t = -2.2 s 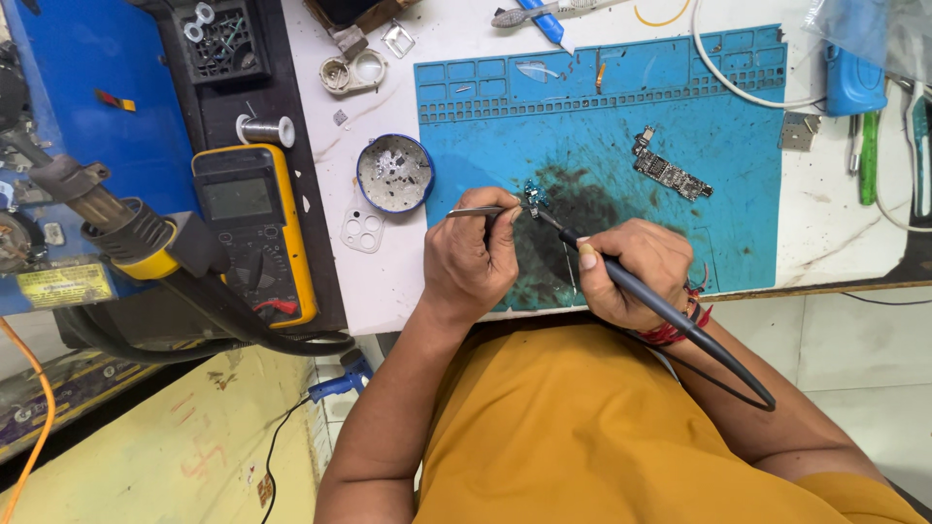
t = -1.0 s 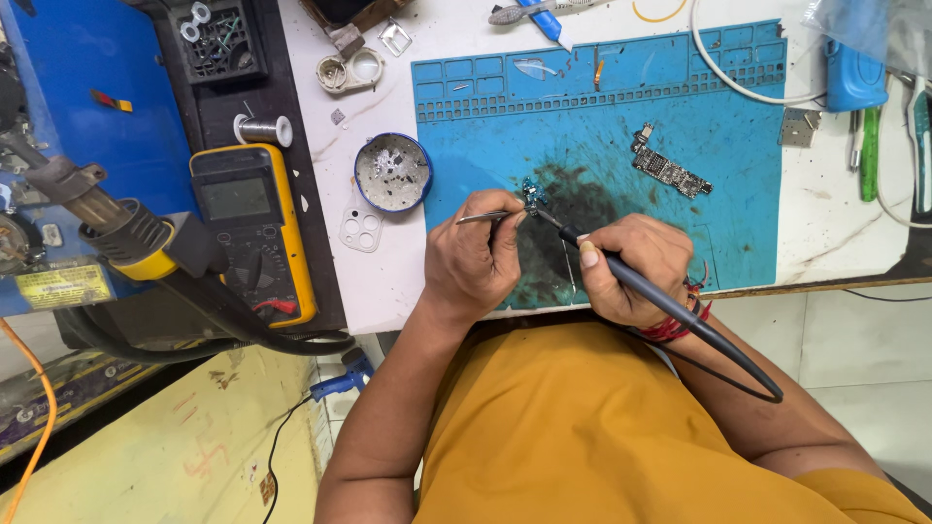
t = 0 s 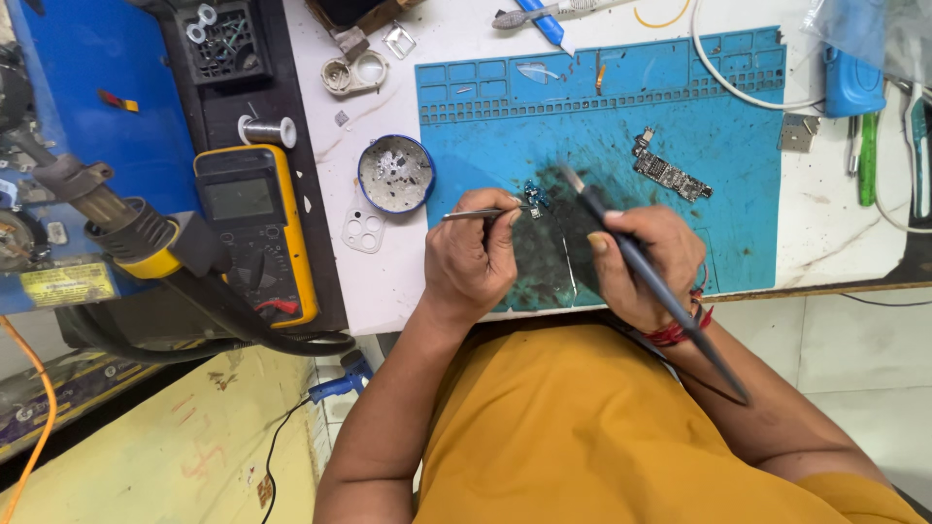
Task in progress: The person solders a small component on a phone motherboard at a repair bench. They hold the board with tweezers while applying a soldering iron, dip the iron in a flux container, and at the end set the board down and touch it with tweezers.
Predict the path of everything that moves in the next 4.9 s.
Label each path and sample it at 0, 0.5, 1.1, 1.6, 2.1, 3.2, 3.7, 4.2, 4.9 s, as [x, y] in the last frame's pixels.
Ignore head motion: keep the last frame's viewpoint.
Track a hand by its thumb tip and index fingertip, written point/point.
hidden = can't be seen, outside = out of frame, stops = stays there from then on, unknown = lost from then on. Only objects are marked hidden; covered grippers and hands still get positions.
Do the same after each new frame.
right hand: [598, 230]/[617, 218] [591, 233]/[599, 229] [590, 234]/[599, 235] [589, 233]/[597, 236] [588, 231]/[597, 232] [589, 234]/[598, 238] stops

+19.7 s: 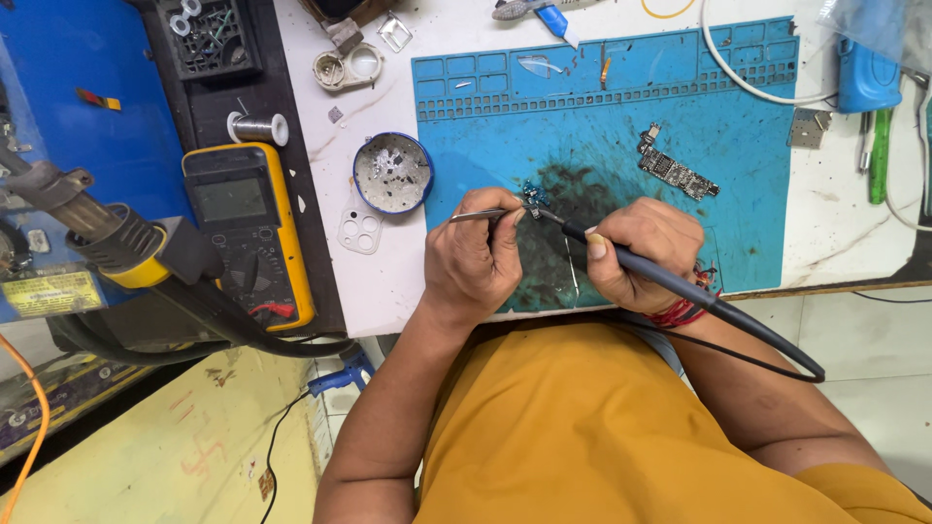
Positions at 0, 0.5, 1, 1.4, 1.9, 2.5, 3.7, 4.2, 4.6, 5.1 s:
black soldering iron: [647, 268] [649, 270] [647, 268] [649, 269] [650, 269] [635, 241] [673, 248] [654, 263] stops
metal tweezers: [488, 214] [489, 214] [488, 214] [488, 214] [488, 213] [456, 198] [467, 194] [469, 201] stops
small blue circuit board: [533, 198] [534, 199] [533, 198] [533, 198] [533, 198] [533, 197] [537, 218] stops
left hand: [515, 208]/[508, 201] [515, 209]/[508, 202] [517, 208]/[510, 201] [516, 210]/[508, 202] [514, 209]/[510, 201] [486, 192]/[478, 185] [496, 194]/[491, 187] [499, 200]/[494, 194] stops
right hand: [593, 230]/[603, 236] [593, 234]/[603, 239] [594, 232]/[604, 238] [594, 231]/[605, 237] [594, 231]/[605, 240] [591, 205]/[595, 184] [613, 216]/[620, 209] [586, 227]/[595, 231] stops

